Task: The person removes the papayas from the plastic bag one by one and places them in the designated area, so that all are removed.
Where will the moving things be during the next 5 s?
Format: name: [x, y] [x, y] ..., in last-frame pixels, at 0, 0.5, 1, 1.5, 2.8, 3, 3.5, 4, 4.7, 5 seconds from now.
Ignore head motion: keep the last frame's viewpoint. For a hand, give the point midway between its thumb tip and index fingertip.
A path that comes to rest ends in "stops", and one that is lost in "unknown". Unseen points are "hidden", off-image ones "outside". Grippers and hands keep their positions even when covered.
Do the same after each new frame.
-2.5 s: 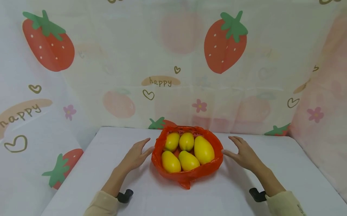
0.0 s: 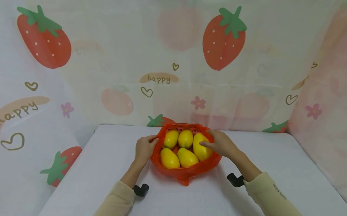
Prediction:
large yellow papaya: [202, 147] [202, 147] [202, 147] [202, 147] [204, 144] [205, 142] [209, 137] [217, 133] [228, 129] [232, 130]
right hand: [199, 136] [196, 138] [194, 142] [194, 143] [196, 138] [197, 135] [202, 130] [209, 127] [220, 124] [224, 124]

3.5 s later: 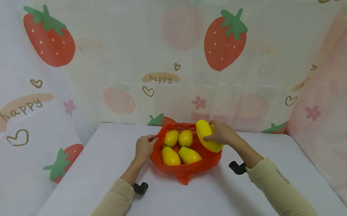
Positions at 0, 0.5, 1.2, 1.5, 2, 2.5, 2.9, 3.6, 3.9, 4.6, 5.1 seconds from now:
large yellow papaya: [209, 136] [217, 132] [228, 129] [232, 130] [235, 133] [237, 137] [238, 140] stops
right hand: [202, 130] [209, 127] [220, 124] [224, 124] [226, 127] [228, 132] [230, 135] [228, 134] [228, 133] [230, 127] [226, 121]

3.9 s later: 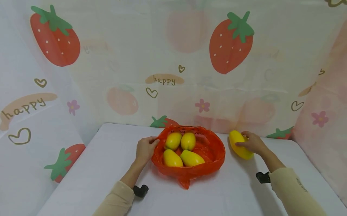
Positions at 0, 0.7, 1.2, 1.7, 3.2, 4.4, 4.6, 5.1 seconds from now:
right hand: [232, 137] [234, 131] [230, 125] [219, 125] [190, 143] [186, 155] stops

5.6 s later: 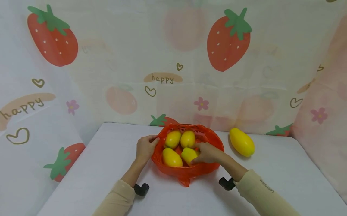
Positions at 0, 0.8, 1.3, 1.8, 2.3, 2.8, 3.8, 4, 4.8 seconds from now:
medium yellow papaya: [193, 157] [194, 154] [195, 152] [195, 152] [198, 148] [206, 141] [218, 131] [221, 131] [233, 126]
right hand: [188, 152] [189, 149] [191, 146] [190, 146] [192, 141] [200, 134] [212, 126] [215, 125] [225, 121]

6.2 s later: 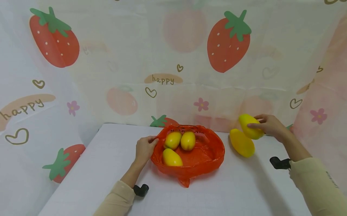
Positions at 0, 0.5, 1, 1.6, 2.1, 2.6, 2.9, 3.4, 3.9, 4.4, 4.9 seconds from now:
medium yellow papaya: [251, 127] [258, 129] [262, 134] [263, 137] [261, 140] stops
right hand: [243, 121] [250, 123] [254, 127] [254, 131] [253, 135] [252, 137] [252, 137] [253, 137] [255, 133] [248, 125] [236, 121]

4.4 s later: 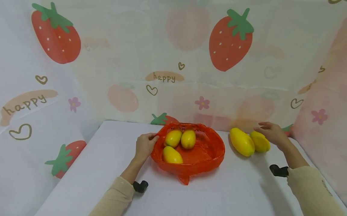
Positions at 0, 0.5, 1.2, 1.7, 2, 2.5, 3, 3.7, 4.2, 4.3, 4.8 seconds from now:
right hand: [248, 124] [236, 120] [218, 120] [207, 123] [201, 124] [193, 127] [190, 130] [187, 132] stops

